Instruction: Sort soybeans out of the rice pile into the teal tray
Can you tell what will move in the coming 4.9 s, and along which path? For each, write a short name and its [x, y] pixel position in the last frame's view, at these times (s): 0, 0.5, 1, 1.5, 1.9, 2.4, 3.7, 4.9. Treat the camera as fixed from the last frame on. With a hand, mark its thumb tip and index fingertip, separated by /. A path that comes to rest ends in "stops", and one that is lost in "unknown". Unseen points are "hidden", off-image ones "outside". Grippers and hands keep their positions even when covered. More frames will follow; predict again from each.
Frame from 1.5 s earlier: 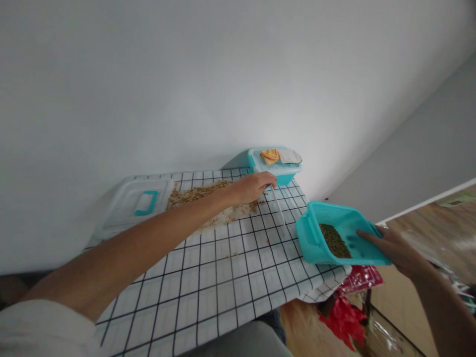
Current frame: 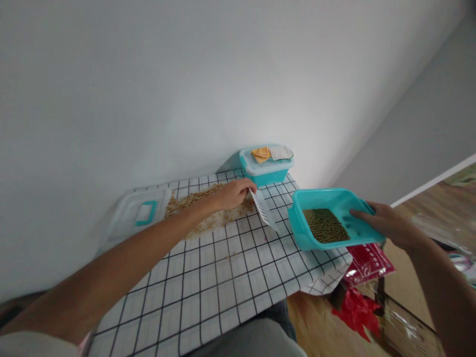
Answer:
open teal plastic tray with green beans: [333, 219] [317, 216] [299, 201] [289, 197] stops
white slotted plastic scraper: [265, 210] [250, 220] [243, 218] [212, 215] [244, 245] [249, 223] [246, 228] [219, 298]
left hand: [244, 190]/[256, 193] [232, 199]/[244, 202] [223, 198]/[233, 200] [178, 200]/[190, 198] [215, 219]/[229, 223] [235, 211]/[244, 210] [233, 212]/[241, 213] [178, 356]/[183, 340]
right hand: [351, 210]/[348, 210] [335, 207]/[335, 206] [317, 195]/[317, 196] [308, 183]/[314, 183] [252, 274]/[251, 237] [262, 245]/[252, 225] [256, 251]/[247, 232] [255, 308]/[227, 296]

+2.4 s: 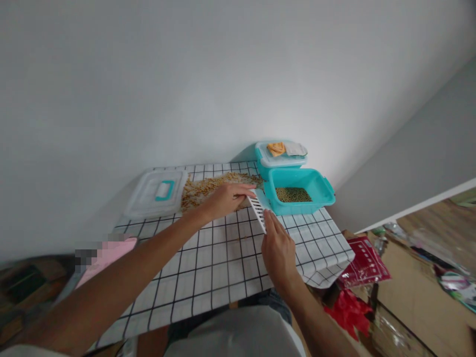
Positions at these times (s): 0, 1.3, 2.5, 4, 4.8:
white slotted plastic scraper: [261, 209] [258, 213] [232, 268] [262, 233] [255, 240]
left hand: [249, 196]/[257, 197] [247, 197]/[254, 199] [195, 310]/[203, 295] [189, 259]/[189, 242] [189, 260]/[189, 244]
right hand: [271, 231]/[263, 211] [266, 234]/[259, 216] [263, 281]/[240, 267] [274, 249]/[262, 230] [261, 253]/[253, 236]

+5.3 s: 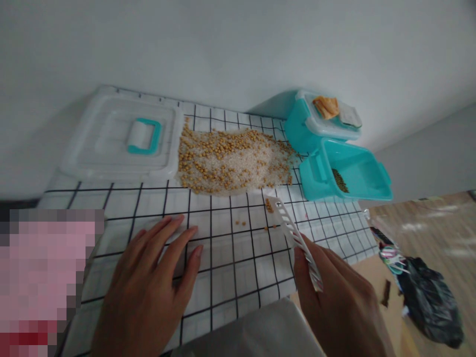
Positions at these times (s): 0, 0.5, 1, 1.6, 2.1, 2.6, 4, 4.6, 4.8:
white slotted plastic scraper: [295, 238] [296, 233] [282, 236] [301, 230] [272, 286] [260, 263] [273, 226] [210, 159] [206, 161]
left hand: [201, 253]/[198, 230] [200, 254]/[197, 231] [202, 254]/[197, 230] [200, 255]/[198, 230] [198, 254]/[198, 231] [198, 254]/[198, 231] [217, 242]/[247, 216] [171, 180]/[168, 166] [170, 185]/[167, 171]
right hand: [303, 259]/[294, 237] [301, 254]/[297, 231] [288, 257]/[282, 231] [312, 255]/[302, 228] [309, 305]/[285, 294] [292, 281]/[271, 268] [311, 247]/[299, 233] [246, 148]/[227, 150] [239, 147]/[221, 151]

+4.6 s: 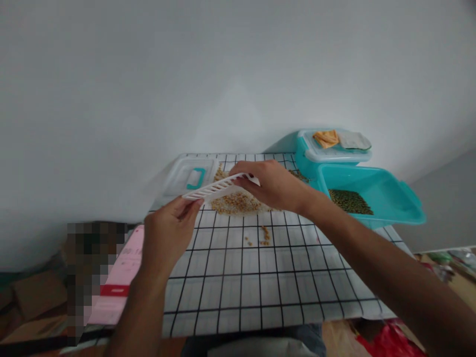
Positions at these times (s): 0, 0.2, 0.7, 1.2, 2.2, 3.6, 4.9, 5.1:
white slotted plastic scraper: [223, 188] [221, 190] [227, 193] [231, 196] [233, 201] [235, 208] [237, 217] [237, 217]
left hand: [202, 203]/[203, 195] [202, 206]/[202, 198] [208, 207]/[209, 198] [210, 210]/[211, 201] [209, 215]/[211, 208] [211, 220]/[212, 212] [210, 232]/[213, 221] [211, 232]/[213, 221]
right hand: [240, 180]/[231, 182] [236, 180]/[227, 183] [242, 183]/[235, 182] [246, 186]/[241, 185] [251, 195]/[244, 194] [254, 204]/[247, 203] [259, 215]/[250, 213] [259, 214]/[250, 211]

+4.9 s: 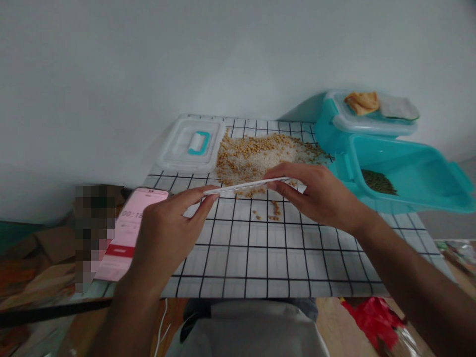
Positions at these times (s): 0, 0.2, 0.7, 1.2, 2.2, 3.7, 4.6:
white slotted plastic scraper: [247, 186] [247, 187] [250, 194] [255, 204] [261, 215] [263, 222] [261, 227]
left hand: [215, 200]/[218, 189] [216, 201]/[218, 190] [219, 210]/[222, 198] [221, 219]/[227, 207] [222, 232]/[230, 219] [226, 236]/[233, 224] [220, 245]/[235, 228]
right hand: [274, 186]/[263, 183] [274, 185]/[263, 181] [278, 193]/[266, 191] [285, 203]/[271, 198] [293, 218]/[279, 210] [298, 226]/[284, 219] [302, 233]/[283, 223]

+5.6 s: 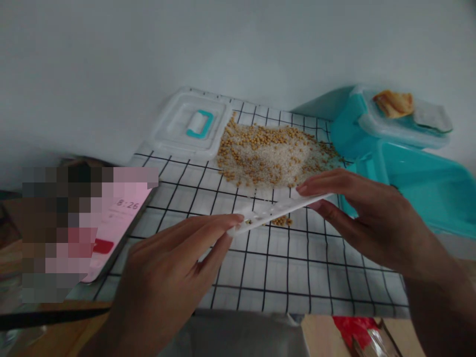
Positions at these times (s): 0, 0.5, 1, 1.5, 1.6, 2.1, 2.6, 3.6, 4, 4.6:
white slotted plastic scraper: [272, 209] [268, 200] [273, 208] [278, 203] [280, 203] [278, 209] [275, 194] [354, 226] [430, 216] outside
left hand: [229, 233]/[237, 218] [227, 230]/[230, 218] [228, 232]/[229, 221] [229, 224]/[229, 213] [229, 219]/[230, 208] [229, 225]/[230, 214] [230, 205]/[230, 193] [296, 210]/[317, 195] [427, 170]/[388, 145] [411, 159]/[359, 146]
right hand: [312, 208]/[299, 197] [304, 190]/[293, 179] [308, 206]/[298, 192] [315, 214]/[310, 192] [317, 214]/[313, 193] [319, 216]/[309, 205] [314, 205]/[306, 195] [379, 258]/[374, 227] unknown

